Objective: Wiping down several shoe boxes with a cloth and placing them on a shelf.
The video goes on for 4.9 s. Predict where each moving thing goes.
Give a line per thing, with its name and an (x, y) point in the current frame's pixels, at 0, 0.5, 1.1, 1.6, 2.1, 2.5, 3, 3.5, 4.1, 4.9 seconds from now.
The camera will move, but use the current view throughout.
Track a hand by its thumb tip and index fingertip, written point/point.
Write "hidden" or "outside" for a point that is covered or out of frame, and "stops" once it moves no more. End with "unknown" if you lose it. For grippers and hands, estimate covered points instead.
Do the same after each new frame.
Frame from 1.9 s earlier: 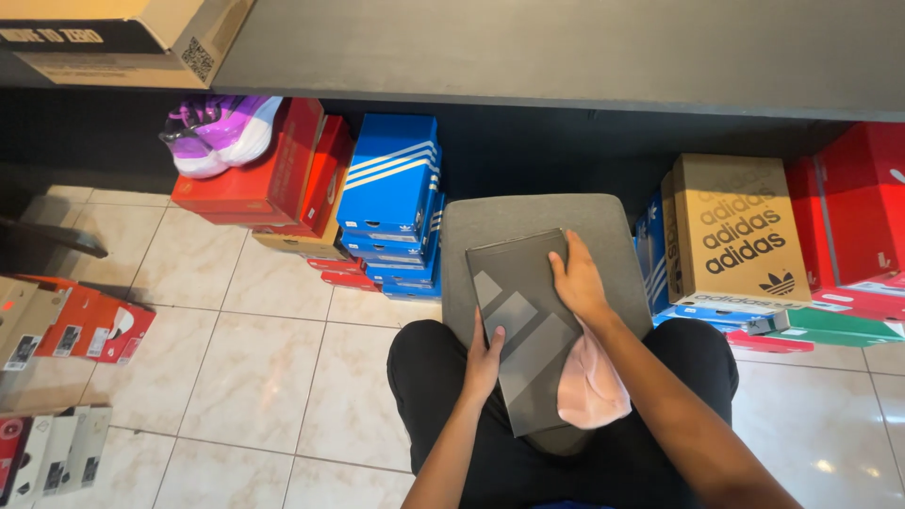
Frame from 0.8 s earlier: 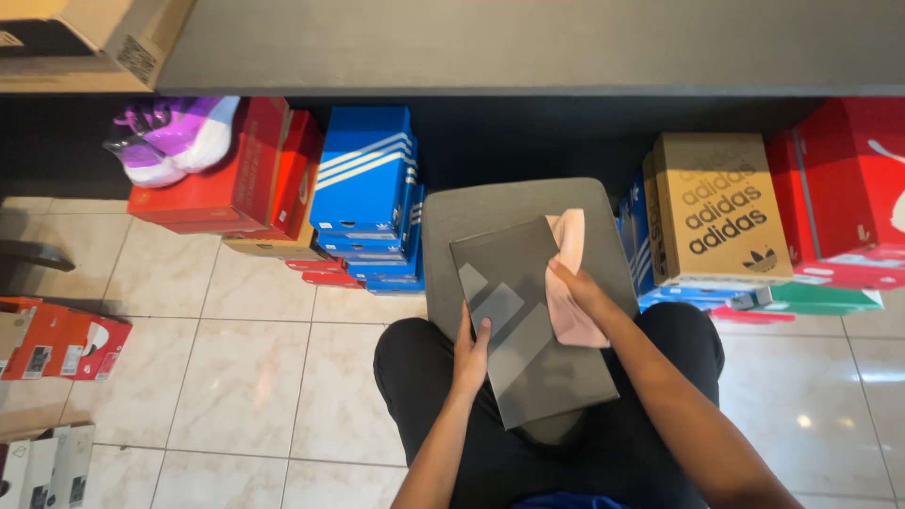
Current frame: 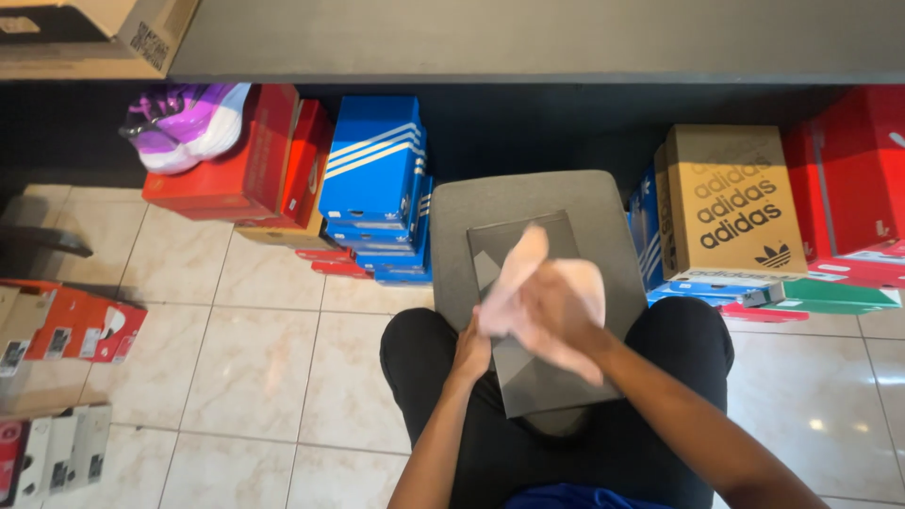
dark grey Adidas shoe box: (542, 314) (539, 322) (540, 318) (537, 314) (536, 313) (541, 325) (556, 330) (556, 314) (552, 319) (538, 310)
pink cloth: (544, 297) (528, 288) (520, 282) (533, 348) (557, 350) (548, 289) (541, 278) (551, 327) (581, 308) (591, 405)
left hand: (480, 317)/(480, 304) (481, 345)/(463, 294) (466, 341)/(463, 293) (473, 327)/(462, 277) (483, 342)/(469, 280) (485, 344)/(469, 282) (496, 355)/(480, 292) (489, 325)/(479, 288) (510, 238)/(490, 223) (489, 223)/(487, 220)
right hand: (521, 296)/(522, 292) (497, 293)/(494, 255) (490, 289)/(483, 251) (488, 366)/(476, 321) (532, 357)/(524, 312) (525, 281)/(527, 240) (480, 232)/(518, 248) (471, 344)/(461, 314) (561, 264)/(579, 240) (600, 371)/(630, 359)

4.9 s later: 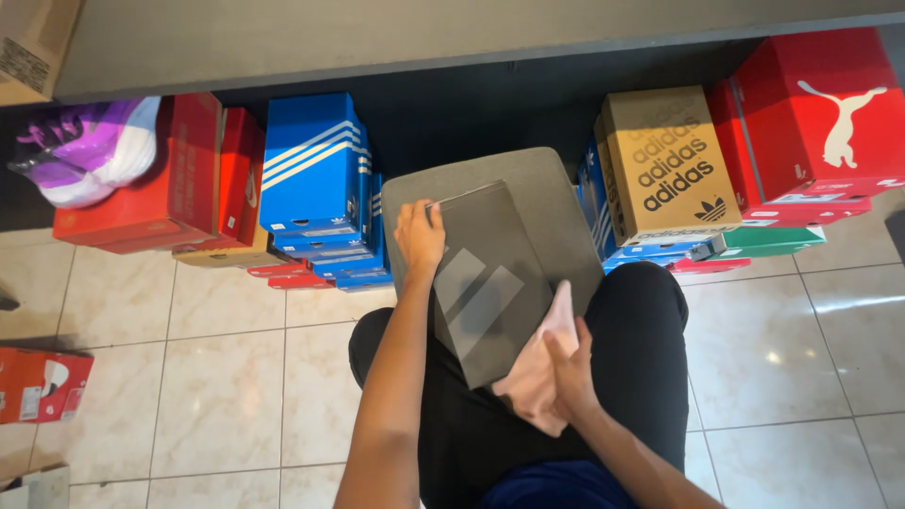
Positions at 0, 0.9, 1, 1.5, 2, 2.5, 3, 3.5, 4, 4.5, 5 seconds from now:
dark grey Adidas shoe box: (489, 286) (545, 279) (546, 278) (547, 282) (489, 293) (457, 306) stops
pink cloth: (544, 368) (490, 309) (498, 320) (593, 275) (438, 356) (395, 320) (416, 281) (436, 360) (425, 355) (407, 285) (413, 258)
left hand: (434, 207)/(433, 204) (563, 435)/(559, 417) (568, 444)/(567, 439) (513, 348)/(497, 302) (337, 361)/(334, 325) (370, 432)/(369, 407) (365, 412)/(356, 388) (366, 419)/(358, 393) (364, 413)/(359, 390) (367, 419)/(361, 393) (369, 419)/(364, 393)
right hand: (550, 334)/(579, 321) (469, 329)/(452, 319) (484, 364)/(457, 345) (603, 276)/(619, 253) (407, 400)/(387, 369) (377, 359)/(351, 347) (413, 312)/(390, 279) (424, 372)/(411, 358) (410, 415)/(388, 404) (371, 323)/(369, 312) (396, 285)/(377, 267)

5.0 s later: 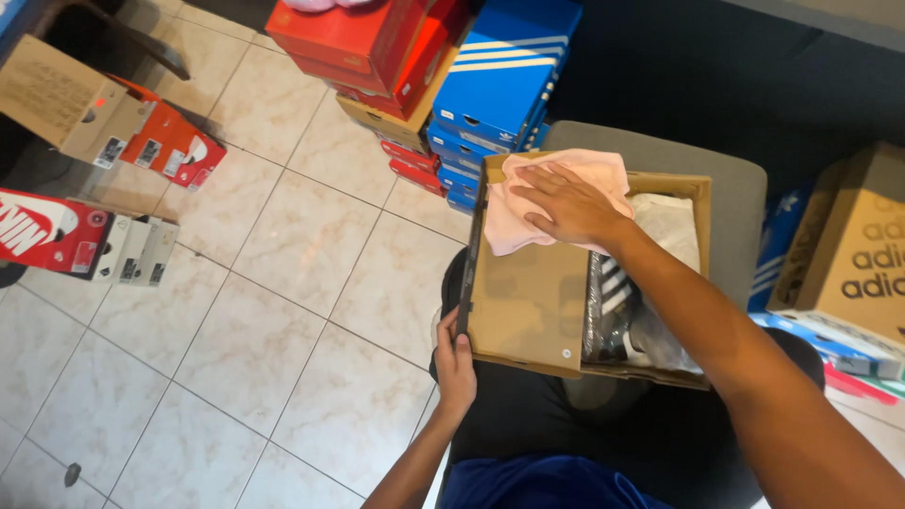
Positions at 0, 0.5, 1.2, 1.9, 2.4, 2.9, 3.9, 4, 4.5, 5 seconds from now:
dark grey Adidas shoe box: (587, 271) (587, 265) (585, 271) (583, 274) (585, 271) (595, 277) (596, 263) (626, 266) (667, 252) (641, 280)
pink cloth: (554, 198) (566, 295) (530, 263) (560, 209) (569, 277) (538, 297) (555, 350) (628, 353) (688, 330) (651, 192)
left hand: (458, 338)/(458, 311) (452, 333)/(455, 309) (444, 340)/(453, 317) (447, 341)/(455, 316) (444, 342)/(454, 315) (450, 343)/(460, 319) (471, 360)/(471, 318) (538, 393)/(545, 331) (639, 413)/(632, 413) (617, 395)/(614, 376)
right hand: (525, 220)/(512, 195) (534, 341)/(509, 307) (486, 302)/(470, 274) (525, 223)/(513, 199) (530, 303)/(517, 271) (498, 327)/(482, 292) (563, 394)/(547, 378) (686, 384)/(680, 378) (637, 363)/(631, 320) (604, 190)/(613, 161)

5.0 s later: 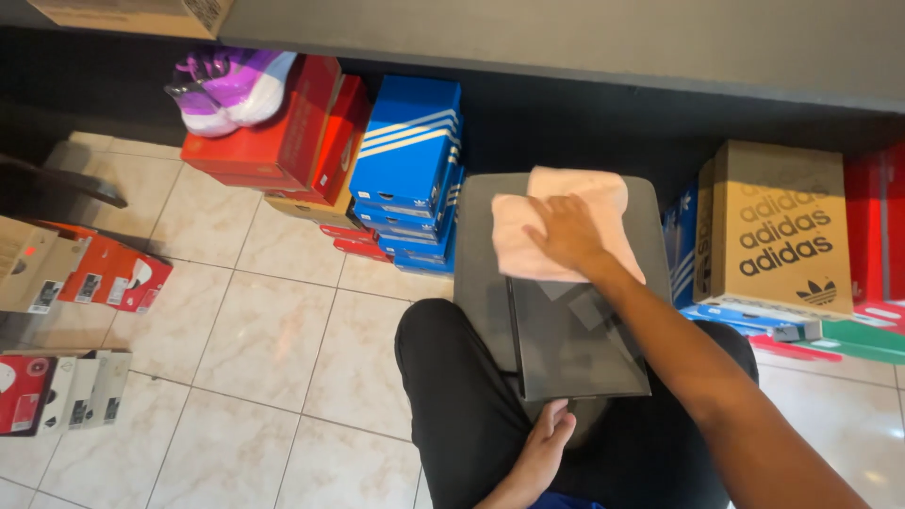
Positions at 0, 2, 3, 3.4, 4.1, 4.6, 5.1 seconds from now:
dark grey Adidas shoe box: (574, 305) outside outside outside outside hidden hidden
pink cloth: (566, 226) outside outside hidden outside outside (739, 375)
left hand: (570, 419)/(568, 402) outside outside outside (537, 368)/(553, 363) (555, 331)/(563, 325) (422, 224)/(415, 217)
right hand: (526, 229)/(530, 203) outside outside unknown

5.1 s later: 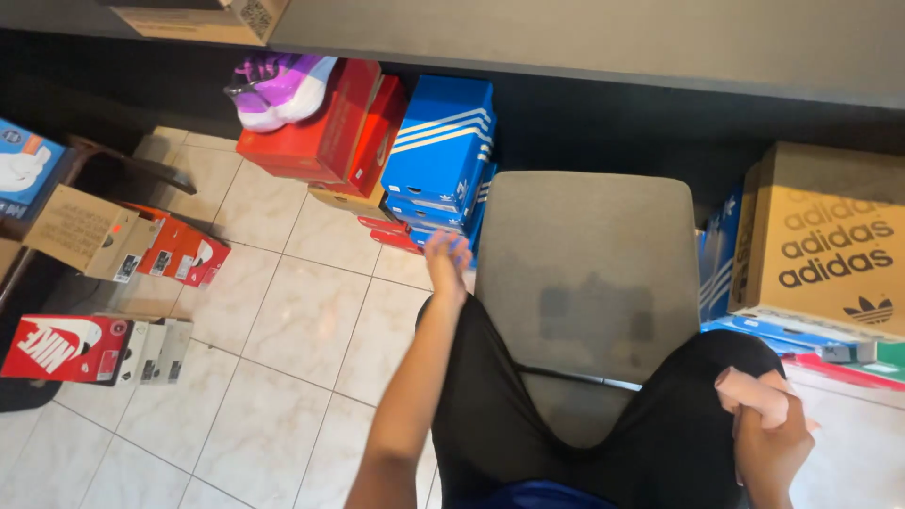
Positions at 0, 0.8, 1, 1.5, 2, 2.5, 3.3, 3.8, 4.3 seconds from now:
pink cloth: (756, 397) (752, 383) (750, 382) (798, 385) (683, 343) (525, 284) (637, 329) (601, 255) (563, 336)
blue Adidas shoe box: (440, 141) (436, 133) (433, 136) (452, 189) (589, 266) (603, 268) (575, 270) (574, 288) (580, 271)
left hand: (447, 237)/(443, 230) (416, 186)/(410, 196) (416, 191)/(420, 198) (414, 250)/(408, 257) (512, 260)/(514, 257) (504, 280)/(505, 266) (518, 267)/(520, 252) (533, 291)/(531, 261) (499, 268)/(523, 262)
right hand: (759, 396)/(750, 400) (753, 381)/(760, 383) (752, 382)/(759, 381) (839, 384)/(803, 391) (694, 334)/(696, 337) (503, 305)/(499, 268) (612, 336)/(617, 303) (573, 234)/(578, 201) (533, 339)/(514, 306)

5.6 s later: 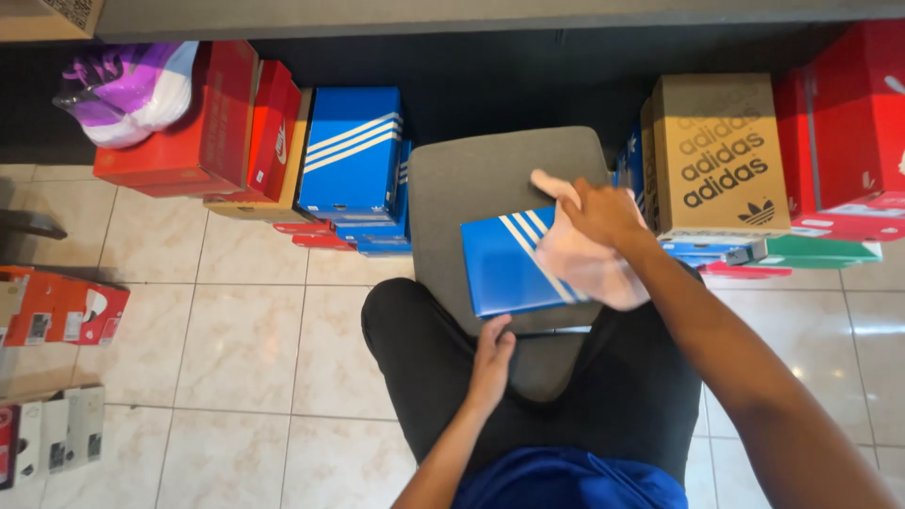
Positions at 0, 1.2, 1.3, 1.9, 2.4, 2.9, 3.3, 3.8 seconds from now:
pink cloth: (594, 249) (513, 311) (504, 283) (581, 258) (612, 231) (574, 350) (564, 260) (530, 224)
blue Adidas shoe box: (540, 260) (519, 266) (516, 267) (547, 267) (549, 272) (537, 275) (540, 282) (542, 283)
left hand: (507, 336)/(502, 316) (429, 270)/(450, 261) (447, 287)/(455, 270) (474, 275)/(460, 273) (548, 368)/(555, 363) (512, 296)/(486, 273) (513, 303)/(491, 275) (513, 301)/(494, 277)
right hand: (558, 201)/(577, 204) (459, 324)/(443, 283) (454, 300)/(443, 269) (526, 264)/(528, 222) (559, 195)/(577, 206) (573, 297)/(584, 276) (560, 184)/(562, 202) (454, 243)/(475, 242)

